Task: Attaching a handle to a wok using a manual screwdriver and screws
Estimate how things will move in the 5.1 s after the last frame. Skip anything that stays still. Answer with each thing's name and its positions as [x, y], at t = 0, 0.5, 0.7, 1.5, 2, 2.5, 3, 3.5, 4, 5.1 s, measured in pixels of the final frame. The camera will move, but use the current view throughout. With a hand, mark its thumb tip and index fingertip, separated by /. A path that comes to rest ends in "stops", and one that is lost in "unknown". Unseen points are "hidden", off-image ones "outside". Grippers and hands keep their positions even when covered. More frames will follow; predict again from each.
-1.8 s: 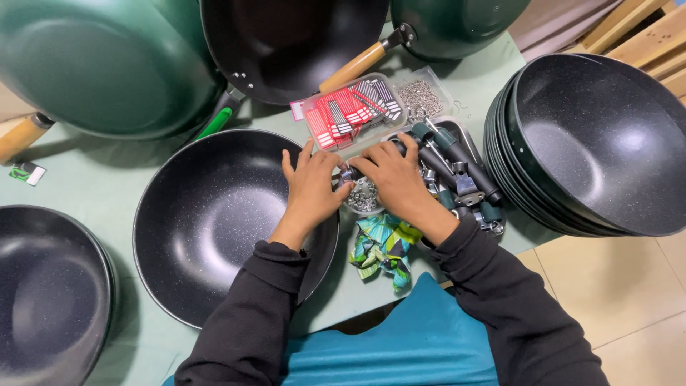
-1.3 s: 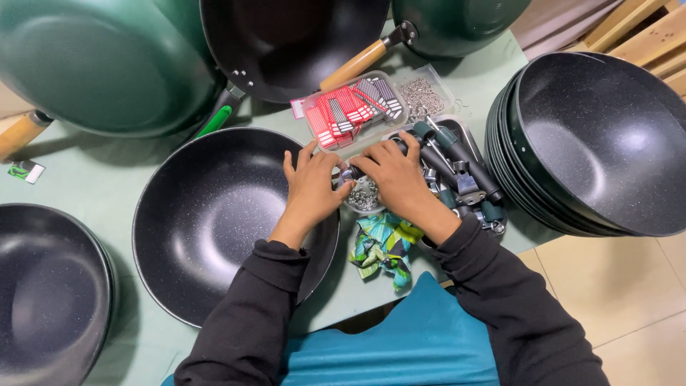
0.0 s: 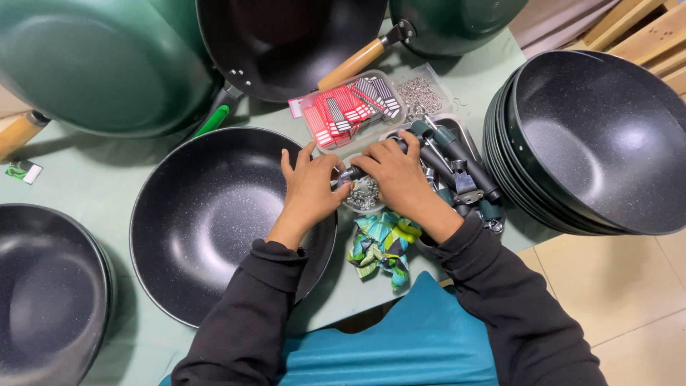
right hand: [383, 173]/[359, 164] [377, 171]/[355, 165] [374, 170]/[356, 165] [377, 170]/[356, 165] [383, 174]/[355, 165] [378, 172]/[355, 166] [373, 172]/[354, 166] [371, 173]/[353, 165] [369, 177]/[359, 160] [425, 147]/[421, 124]

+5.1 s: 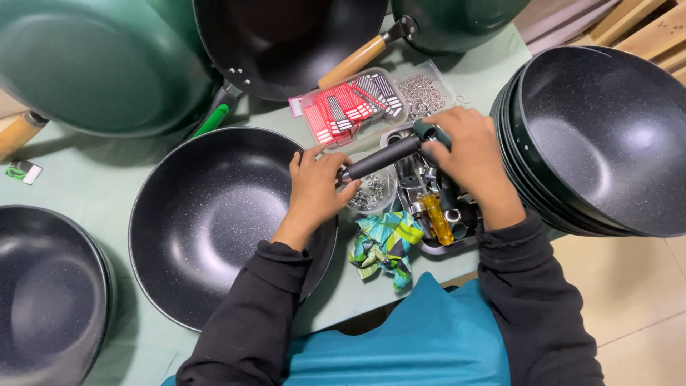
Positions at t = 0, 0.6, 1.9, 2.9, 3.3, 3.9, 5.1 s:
long metal eye bolt: [439, 131] [434, 129] [421, 122] [444, 98] [438, 72] [374, 100] [271, 183]
dark green handle end cap: [424, 128] [424, 128] [420, 125] [443, 96] [443, 46] [373, 102] [300, 162]
left hand: [356, 184]/[347, 165] [355, 183]/[347, 167] [355, 184]/[346, 167] [354, 182]/[344, 168] [355, 181]/[345, 166] [348, 157]/[337, 131] [240, 207]/[249, 207]
right hand: [427, 146]/[423, 123] [425, 136]/[427, 123] [421, 133]/[419, 116] [441, 70]/[436, 82] [442, 26]/[441, 28] [367, 73]/[369, 79] [309, 178]/[289, 149]

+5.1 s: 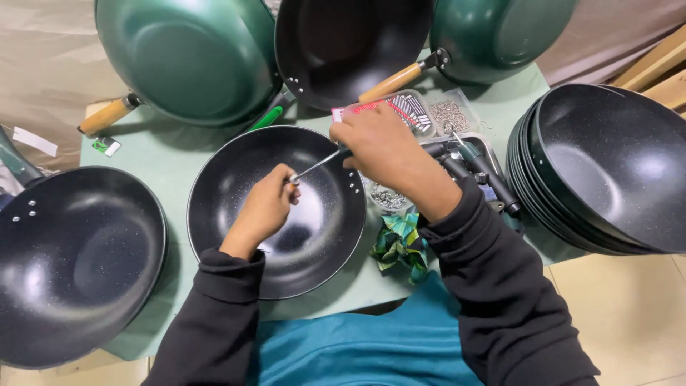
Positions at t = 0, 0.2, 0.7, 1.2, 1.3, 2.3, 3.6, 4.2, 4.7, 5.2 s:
long metal eye bolt: [320, 163] [282, 148] [280, 144] [297, 151] [301, 151] [288, 175] [307, 166] [278, 176] [277, 176] [278, 156]
dark green handle end cap: [346, 148] [353, 99] [349, 144] [362, 155] hidden hidden [373, 160] [327, 194] stops
left hand: [289, 184]/[295, 185] [273, 191]/[280, 191] [281, 185]/[285, 182] [288, 189]/[294, 186] [292, 190]/[298, 187] [241, 168]/[236, 143] [274, 175]/[280, 174] [237, 154]/[233, 146] [252, 158]/[256, 152] [299, 182]/[304, 180]
right hand: [350, 165]/[339, 137] [336, 117]/[338, 90] [331, 159]/[349, 128] [343, 154]/[341, 144] [336, 167]/[332, 158] [337, 198]/[327, 189] [343, 150]/[340, 132] [306, 209]/[298, 182] [304, 211]/[295, 173] [301, 210]/[294, 173]

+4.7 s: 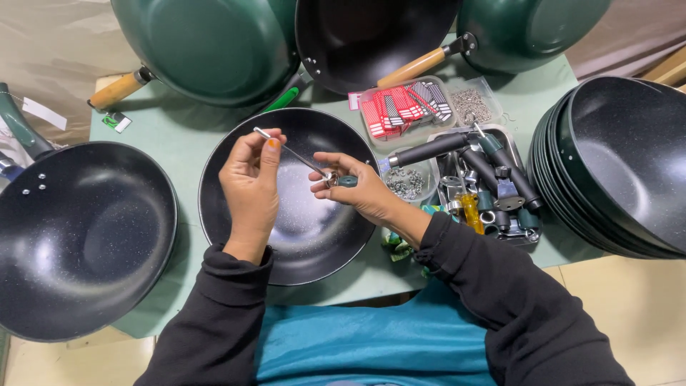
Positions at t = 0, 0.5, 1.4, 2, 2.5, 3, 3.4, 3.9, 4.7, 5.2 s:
long metal eye bolt: [298, 158] [299, 138] [342, 157] [322, 143] [319, 141] [325, 147] [326, 152] [331, 170] [360, 175] [375, 164]
dark green handle end cap: [346, 181] [348, 183] [392, 150] [384, 140] [397, 126] [391, 133] [384, 140] [345, 170] [364, 149] [386, 156]
left hand: [276, 137]/[279, 131] [320, 166]/[325, 164] [319, 178]/[321, 165] [284, 160]/[289, 154] [276, 156]/[282, 151] [282, 158]/[289, 154] [280, 159]/[288, 156] [317, 166]/[314, 162] [356, 201]/[365, 196] [352, 186]/[359, 178]
right hand: [323, 196]/[315, 157] [321, 194]/[314, 156] [368, 132]/[367, 129] [361, 149]/[371, 112] [376, 134]/[388, 109] [377, 135]/[379, 110] [374, 147]/[372, 119] [337, 181]/[329, 147] [373, 137]/[361, 128] [376, 154]/[405, 118]

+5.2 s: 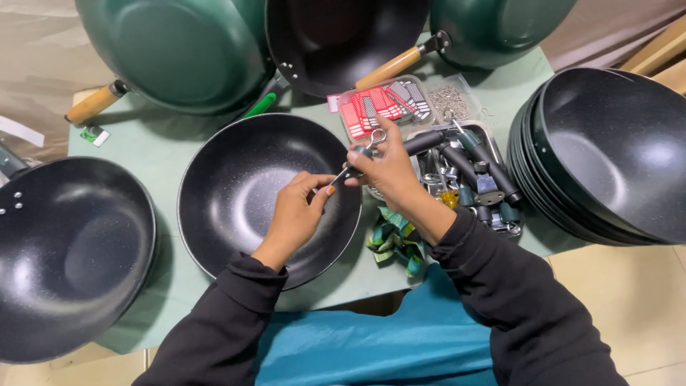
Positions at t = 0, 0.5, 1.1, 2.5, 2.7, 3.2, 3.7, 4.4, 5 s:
long metal eye bolt: [352, 165] [445, 116] [505, 112] [470, 125] [469, 126] [470, 123] [469, 128] stops
dark green handle end cap: [362, 157] [467, 110] [536, 101] [493, 117] [494, 114] [452, 135] stops
left hand: [329, 188]/[336, 179] [344, 175]/[351, 169] [367, 177]/[364, 157] [369, 180]/[363, 162] stops
right hand: [351, 155]/[379, 117] [471, 98]/[498, 79] [532, 94]/[562, 74] [503, 107]/[534, 94] [506, 103]/[538, 90] [459, 120]/[478, 108] [448, 125]/[469, 113] [452, 127]/[470, 114] [466, 128]/[471, 118]

